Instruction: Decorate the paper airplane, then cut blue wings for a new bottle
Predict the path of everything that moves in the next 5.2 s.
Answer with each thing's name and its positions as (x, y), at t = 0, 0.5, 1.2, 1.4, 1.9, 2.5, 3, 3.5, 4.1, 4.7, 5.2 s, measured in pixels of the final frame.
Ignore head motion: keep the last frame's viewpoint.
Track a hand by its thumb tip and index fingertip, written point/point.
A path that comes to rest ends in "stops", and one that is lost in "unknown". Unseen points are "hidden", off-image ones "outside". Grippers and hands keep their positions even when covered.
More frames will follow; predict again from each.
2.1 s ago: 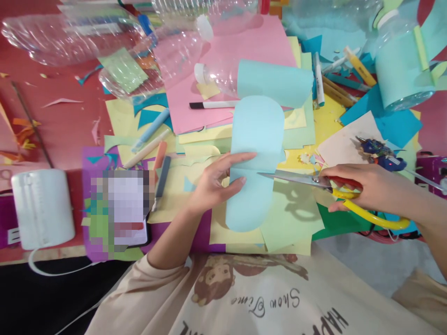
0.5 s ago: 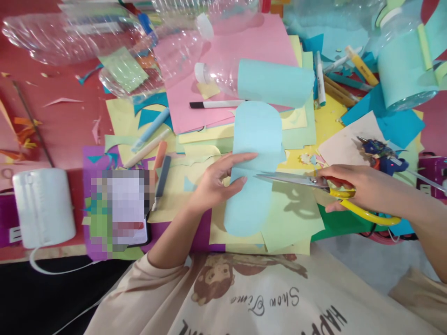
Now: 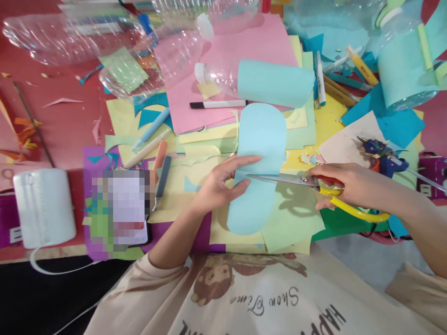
scissors with red and yellow handles: (312, 182) (311, 182) (309, 180) (308, 181) (301, 182) (301, 182) (334, 163) stops
light blue rounded paper wing: (262, 140) (263, 139) (262, 140) (264, 141) (265, 138) (265, 139) (239, 125) (232, 133) (208, 115) (267, 163) (281, 186)
light blue rounded paper wing: (251, 206) (251, 207) (253, 203) (253, 206) (252, 206) (252, 204) (246, 188) (250, 175) (238, 166) (232, 208) (239, 205)
left hand: (247, 181)/(259, 160) (247, 181)/(260, 159) (247, 181)/(260, 159) (247, 181)/(261, 160) (246, 181)/(262, 159) (247, 180)/(262, 159) (240, 166)/(240, 142) (233, 160)/(234, 142) (213, 145)/(206, 128) (241, 178)/(259, 159) (251, 179)/(273, 172)
right hand: (312, 206)/(309, 183) (309, 204)/(307, 184) (308, 205)/(306, 183) (306, 205)/(303, 184) (300, 204)/(299, 185) (300, 201)/(300, 185) (331, 177)/(337, 165) (339, 174)/(345, 162) (267, 183)/(263, 165) (290, 165)/(293, 175) (288, 158)/(283, 158)

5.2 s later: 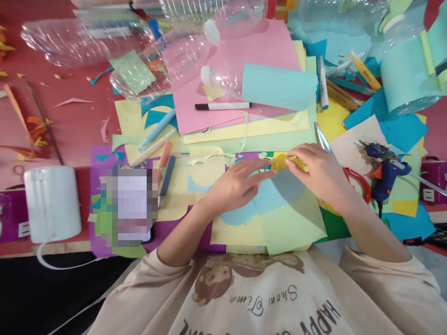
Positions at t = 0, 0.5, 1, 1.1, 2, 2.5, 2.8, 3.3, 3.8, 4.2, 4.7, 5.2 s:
left hand: (253, 180)/(275, 173) (235, 184)/(223, 155) (239, 160)/(238, 141) (243, 152)/(243, 138) (242, 144)/(245, 131) (242, 143)/(246, 130) (239, 140)/(245, 133) (242, 141)/(248, 127) (242, 142)/(248, 130) (240, 141)/(246, 134) (228, 132)/(246, 125) (230, 140)/(240, 140)
right hand: (290, 160)/(285, 160) (275, 152)/(268, 133) (272, 144)/(262, 135) (272, 144)/(262, 136) (276, 132)/(266, 127) (267, 121)/(263, 127) (268, 120)/(265, 127) (264, 121)/(263, 126) (263, 120)/(259, 123) (266, 122)/(259, 121) (251, 146)/(241, 136) (263, 131)/(250, 132)

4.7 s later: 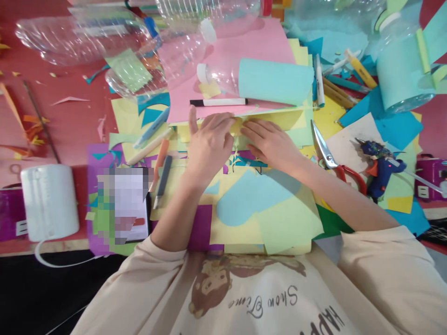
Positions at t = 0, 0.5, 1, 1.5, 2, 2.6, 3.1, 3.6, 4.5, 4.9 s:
light blue rounded paper wing: (279, 187) (279, 187) (279, 187) (279, 187) (279, 187) (286, 176) (328, 202) (396, 182) (298, 173) (297, 181)
light blue rounded paper wing: (238, 204) (238, 204) (238, 204) (238, 204) (238, 204) (236, 205) (293, 201) (360, 151) (264, 149) (256, 151)
pale yellow paper sheet: (241, 124) (244, 132) (243, 136) (242, 153) (241, 155) (241, 147) (249, 162) (252, 193) (271, 208) (268, 209)
left hand: (225, 130)/(243, 123) (227, 138)/(238, 139) (230, 147)/(240, 144) (237, 183)/(245, 178) (213, 185)/(228, 185) (213, 171)/(229, 173) (241, 204)/(246, 211) (253, 249)/(264, 220) (262, 196)/(264, 189) (261, 195)/(266, 170)
right hand: (248, 145)/(238, 134) (259, 129)/(247, 130) (242, 134)/(235, 123) (243, 129)/(235, 122) (317, 125)/(294, 122) (252, 202)/(240, 179) (318, 203)/(323, 205) (381, 169)/(394, 164) (281, 156)/(286, 146) (288, 165)/(290, 146)

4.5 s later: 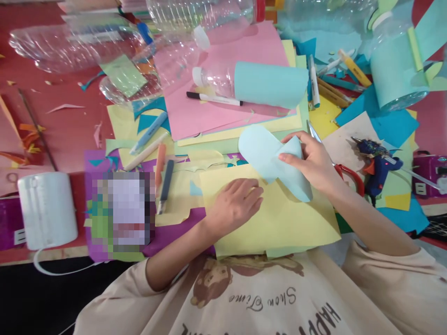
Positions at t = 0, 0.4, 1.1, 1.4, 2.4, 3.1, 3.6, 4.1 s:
light blue rounded paper wing: (295, 173) (294, 181) (341, 178) (331, 155) (321, 154) stops
light blue rounded paper wing: (260, 151) (253, 153) (252, 160) (252, 157) (262, 159) (254, 155) stops
pale yellow paper sheet: (269, 209) (267, 211) (279, 200) (283, 198) (281, 201) (294, 206) stops
left hand: (260, 198)/(262, 191) (259, 196)/(263, 172) (246, 203)/(252, 183) (245, 189)/(248, 171) (233, 184)/(233, 162) (251, 202)/(253, 180) stops
right hand: (277, 157)/(282, 147) (285, 166)/(286, 146) (329, 159)/(321, 140) (340, 127)/(329, 123) (273, 175)/(267, 158) (261, 176)/(252, 160) (213, 109)/(202, 107) unknown

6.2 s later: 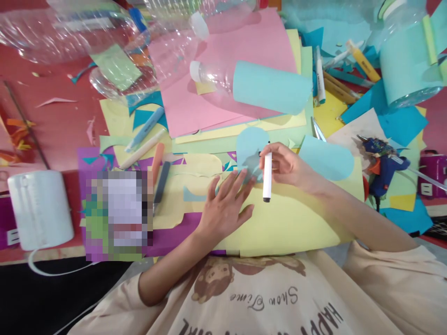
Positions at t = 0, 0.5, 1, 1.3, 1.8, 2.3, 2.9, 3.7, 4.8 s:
white marker with black end: (267, 176) (330, 162) (290, 204) (290, 204) (310, 183) (313, 171) (306, 169) (311, 169) (306, 168)
black marker cap: (261, 154) (293, 120) (293, 120) (293, 120) (293, 120) (293, 120) (293, 120) (293, 120) (273, 167)
left hand: (250, 201)/(253, 180) (251, 200)/(255, 180) (250, 199)/(253, 181) (255, 196)/(257, 180) (263, 191)/(268, 176) (264, 192)/(269, 175) (262, 192)/(270, 174) (262, 191)/(270, 174) (268, 175)/(270, 153)
right hand: (265, 179)/(264, 159) (298, 149)/(294, 142) (272, 197)/(267, 192) (273, 197)/(268, 192) (283, 175)/(279, 170) (288, 166)/(276, 154) (281, 166)/(283, 167) (287, 162)/(290, 164) (279, 173)/(300, 160)

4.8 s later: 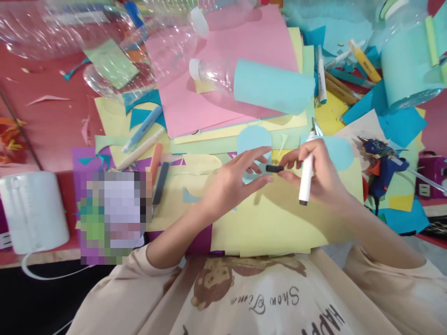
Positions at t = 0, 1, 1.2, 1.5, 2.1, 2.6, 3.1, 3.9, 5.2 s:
light blue rounded paper wing: (254, 149) (254, 149) (254, 149) (254, 149) (254, 149) (254, 149) (248, 148) (230, 130) (230, 130)
pale yellow paper sheet: (298, 207) (298, 207) (298, 207) (298, 207) (298, 207) (298, 207) (300, 209) (290, 199) (274, 194)
white marker with black end: (307, 169) (290, 160) (289, 163) (289, 166) (288, 166) (224, 128) (207, 122) stops
black marker cap: (275, 168) (254, 161) (256, 164) (258, 167) (258, 168) (202, 135) (197, 125) stops
left hand: (269, 176)/(271, 155) (259, 164)/(257, 158) (260, 168)/(260, 162) (258, 171)/(259, 165) (259, 172)/(261, 167) (223, 139)/(213, 120) (258, 179)/(261, 152) (232, 172)/(236, 170) (258, 183)/(261, 166)
right hand: (280, 174)/(302, 161) (280, 154)/(275, 159) (277, 159)/(275, 164) (278, 162)/(279, 168) (279, 161)/(279, 171) (288, 166)/(283, 163) (289, 168)/(286, 169) (303, 156)/(308, 161) (277, 143)/(271, 129)

